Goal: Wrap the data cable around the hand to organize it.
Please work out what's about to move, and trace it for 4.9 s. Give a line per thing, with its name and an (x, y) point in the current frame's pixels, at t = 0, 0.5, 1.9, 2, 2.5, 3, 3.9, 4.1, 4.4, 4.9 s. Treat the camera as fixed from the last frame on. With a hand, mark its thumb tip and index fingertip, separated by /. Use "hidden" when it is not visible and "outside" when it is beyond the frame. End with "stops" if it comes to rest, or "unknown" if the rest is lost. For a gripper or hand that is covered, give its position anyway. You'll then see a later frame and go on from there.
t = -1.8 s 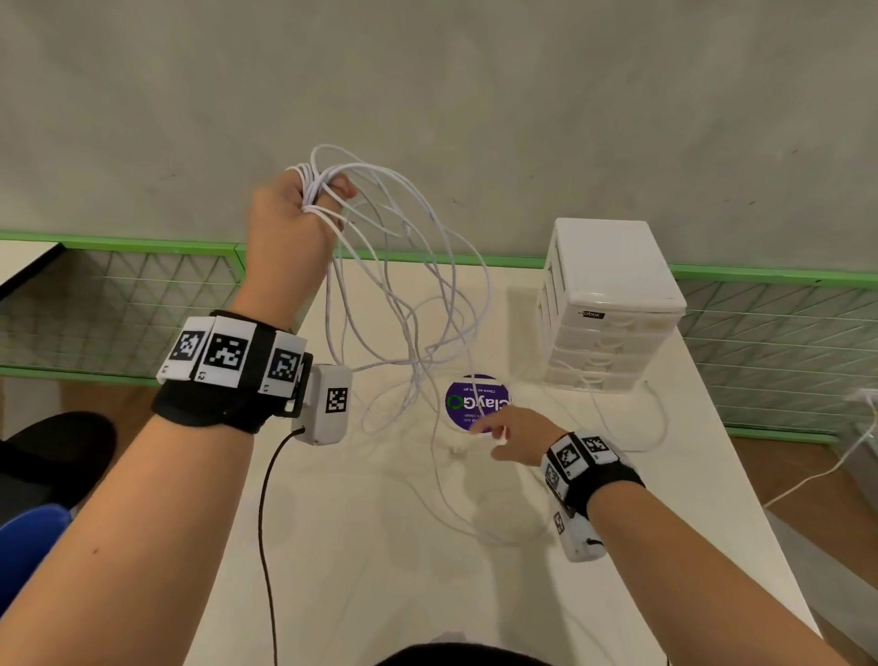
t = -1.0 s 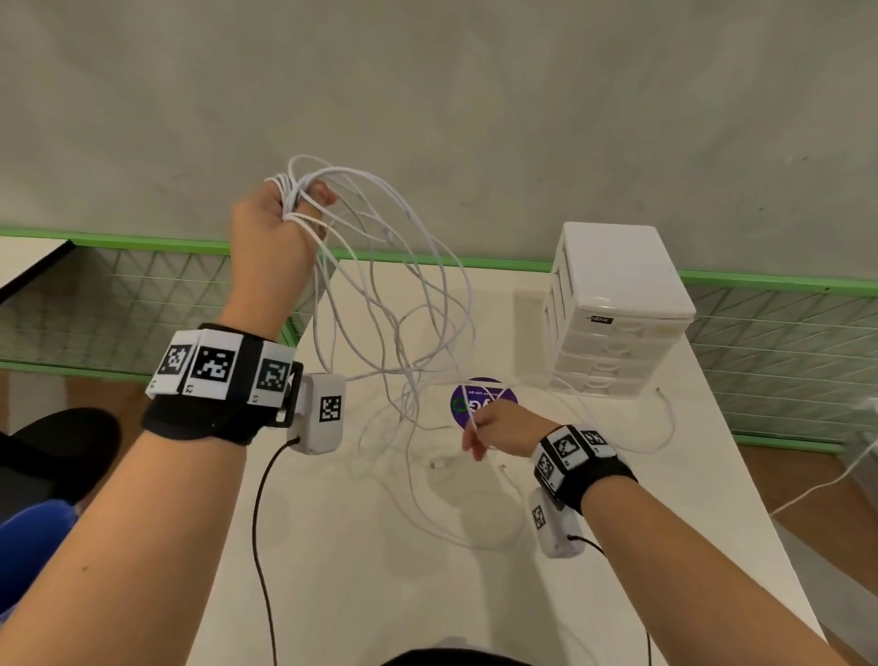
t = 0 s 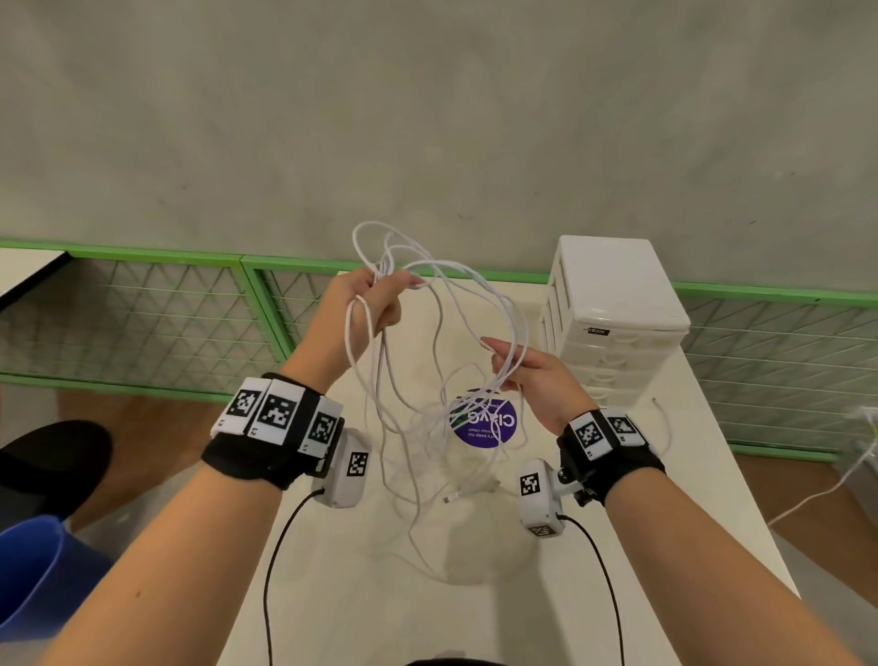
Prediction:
bundle of white data cables: (428, 350) (447, 356) (446, 368) (447, 369) (436, 367) (431, 384) (425, 345) (436, 344) (437, 343) (428, 349)
left hand: (402, 271)/(418, 287) (434, 310)/(431, 320) (458, 363)/(446, 364) (464, 379)/(454, 367) (440, 362)/(427, 369) (416, 380)/(403, 386) (412, 315)/(410, 327) (428, 321)/(428, 330) (436, 323)/(443, 334) (421, 316)/(418, 332)
right hand: (495, 363)/(479, 341) (485, 378)/(483, 366) (465, 350)/(463, 318) (465, 350)/(462, 322) (512, 344)/(511, 302) (540, 289)/(538, 277) (535, 358)/(536, 306) (485, 331)/(490, 284) (472, 327)/(486, 288) (528, 358)/(529, 367)

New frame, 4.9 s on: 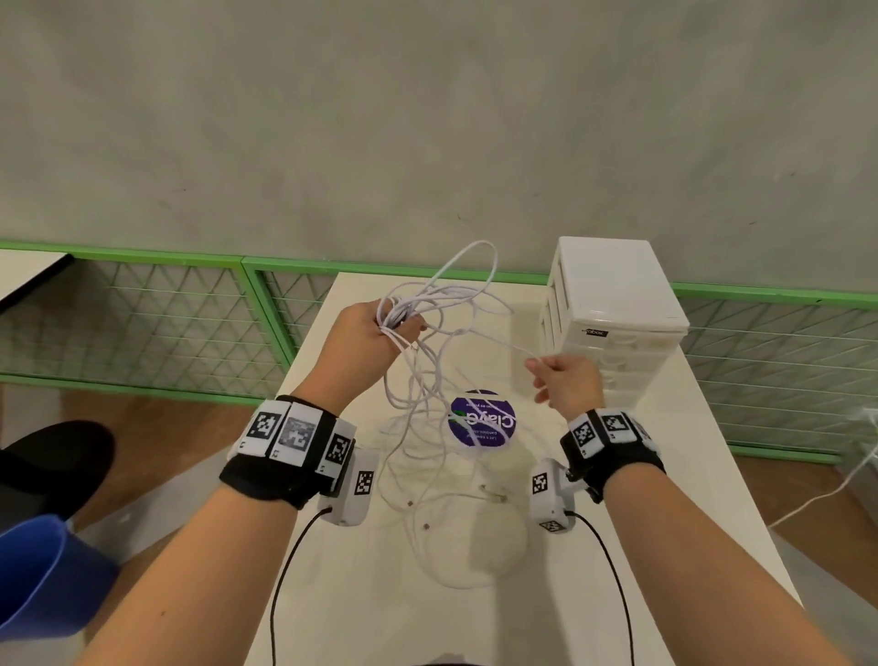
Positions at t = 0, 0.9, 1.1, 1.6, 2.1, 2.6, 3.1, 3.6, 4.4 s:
bundle of white data cables: (425, 350) (443, 347) (436, 342) (405, 352) (390, 331) (440, 310) (390, 267) (356, 245) (345, 249)
left hand: (418, 318)/(415, 333) (442, 325)/(441, 339) (428, 319)/(428, 335) (386, 309)/(387, 324) (387, 302)/(388, 320) (445, 293)/(453, 308) (386, 244)/(393, 248) (352, 212)/(359, 220) (347, 219)/(350, 227)
right hand: (526, 360)/(527, 368) (494, 331)/(516, 274) (482, 328)/(494, 288) (588, 331)/(588, 326) (588, 395)/(583, 398) (459, 373)/(460, 322) (478, 425)/(481, 437) (603, 460)/(596, 455) (476, 378)/(480, 417)

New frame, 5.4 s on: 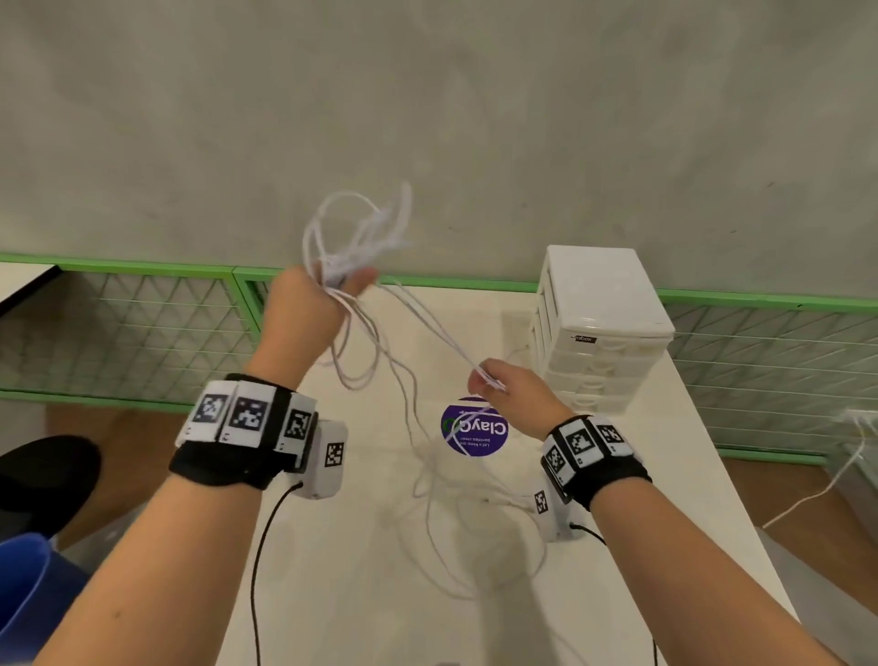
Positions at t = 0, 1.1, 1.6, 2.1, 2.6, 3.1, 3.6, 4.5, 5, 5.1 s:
bundle of white data cables: (364, 302) (399, 334) (425, 353) (410, 365) (396, 393) (409, 405) (415, 406) (431, 407) (418, 409) (409, 397)
left hand: (377, 268)/(359, 287) (368, 258)/(368, 290) (414, 274)/(412, 302) (375, 279)/(375, 308) (358, 314)/(345, 324) (396, 333)/(398, 338) (411, 368)/(412, 358) (402, 347)/(414, 349) (379, 328)/(384, 338) (350, 321)/(359, 326)
right hand: (478, 382)/(470, 388) (495, 373)/(474, 388) (497, 384)/(488, 380) (485, 351)/(475, 384) (534, 403)/(541, 407) (501, 358)/(512, 321) (495, 311)/(479, 307) (477, 333)/(467, 335) (465, 352)/(472, 378) (478, 371)/(496, 394)

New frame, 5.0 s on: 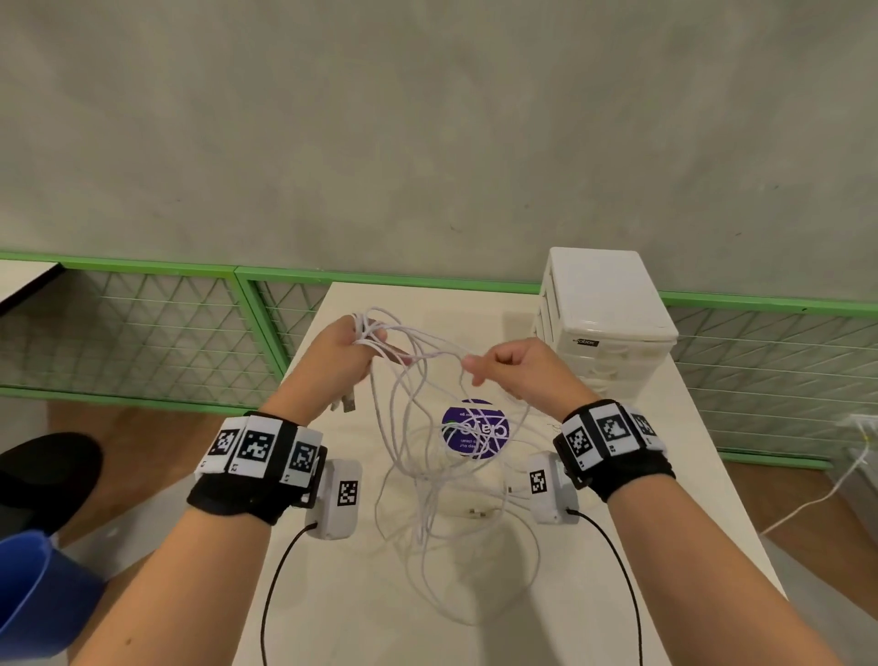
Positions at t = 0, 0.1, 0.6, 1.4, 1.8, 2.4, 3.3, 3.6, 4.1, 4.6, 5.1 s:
bundle of white data cables: (418, 412) (410, 399) (406, 396) (411, 402) (409, 393) (427, 411) (399, 412) (413, 387) (415, 389) (407, 383) (429, 375)
left hand: (379, 330)/(385, 340) (351, 323)/(360, 328) (318, 332)/(339, 328) (359, 323)/(378, 330) (348, 320)/(367, 319) (417, 366)/(400, 375) (364, 355)/(358, 382) (408, 339)/(403, 354) (397, 333)/(402, 344) (382, 319)/(387, 336) (424, 338)/(424, 343)
right hand: (466, 355)/(473, 381) (480, 374)/(497, 397) (525, 358)/(538, 382) (480, 416)/(510, 385) (498, 407)/(538, 377) (464, 347)/(457, 353) (572, 402)/(572, 405) (448, 379)/(450, 362) (459, 388)/(456, 382) (561, 440)/(560, 448) (452, 370)/(437, 358)

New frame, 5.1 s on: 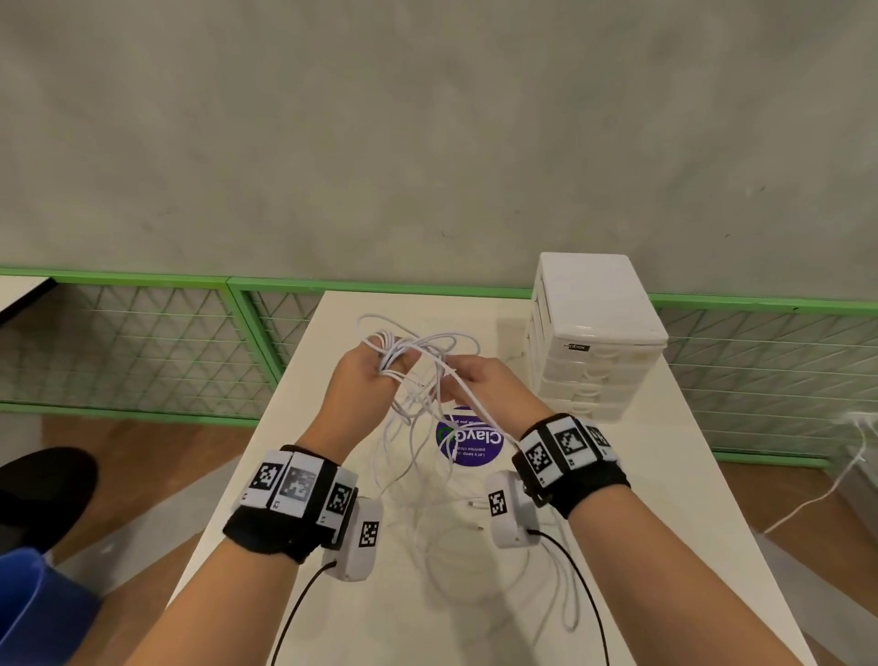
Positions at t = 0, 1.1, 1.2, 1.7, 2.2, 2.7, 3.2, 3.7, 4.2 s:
bundle of white data cables: (418, 384) (404, 375) (411, 379) (401, 393) (380, 363) (356, 344) (270, 327) (360, 338) (373, 353)
left hand: (411, 348)/(412, 352) (377, 345)/(378, 359) (384, 355)/(392, 364) (425, 367)/(417, 373) (378, 324)/(384, 322) (352, 288)/(358, 295) (246, 259)/(247, 268) (366, 289)/(370, 293) (379, 312)/(381, 317)
right hand: (441, 379)/(427, 367) (509, 339)/(492, 343) (510, 327)/(493, 331) (429, 366)/(415, 358) (422, 381)/(422, 382) (411, 392)/(403, 358) (510, 391)/(501, 403) (392, 385)/(382, 352) (419, 355)/(414, 345)

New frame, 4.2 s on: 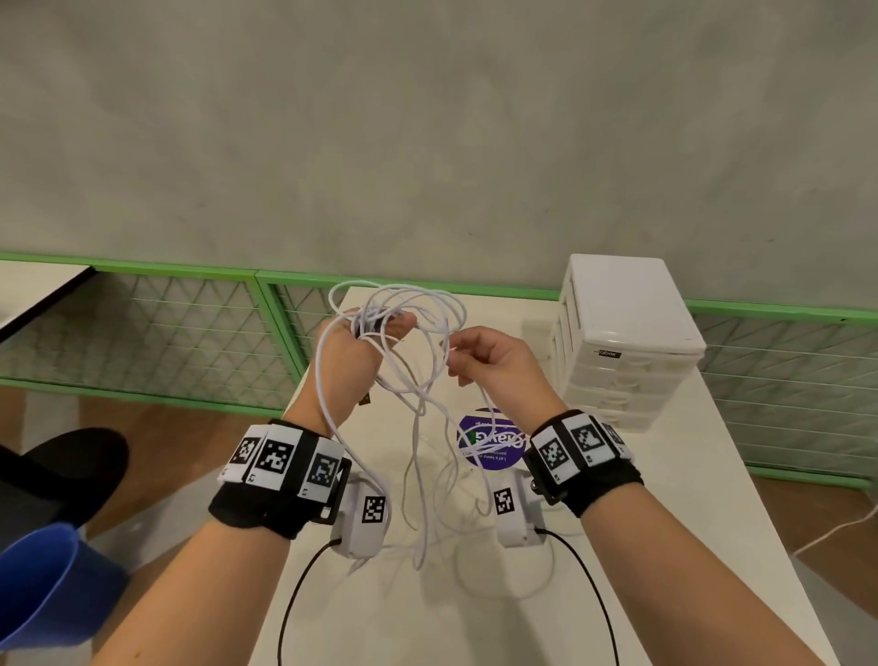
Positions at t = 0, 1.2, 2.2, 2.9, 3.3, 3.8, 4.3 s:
bundle of white data cables: (401, 354) (426, 385) (434, 383) (429, 375) (418, 374) stops
left hand: (408, 313)/(411, 318) (414, 360)/(426, 363) (395, 343)/(407, 358) (415, 347)/(430, 349) (407, 329)/(425, 341) (417, 345)/(438, 352) (410, 337)/(432, 340)
right hand: (447, 357)/(442, 347) (491, 346)/(493, 338) (508, 322)/(499, 326) (409, 391)/(419, 373) (412, 417)/(411, 415) (415, 442)/(415, 409) (440, 395)/(425, 398)

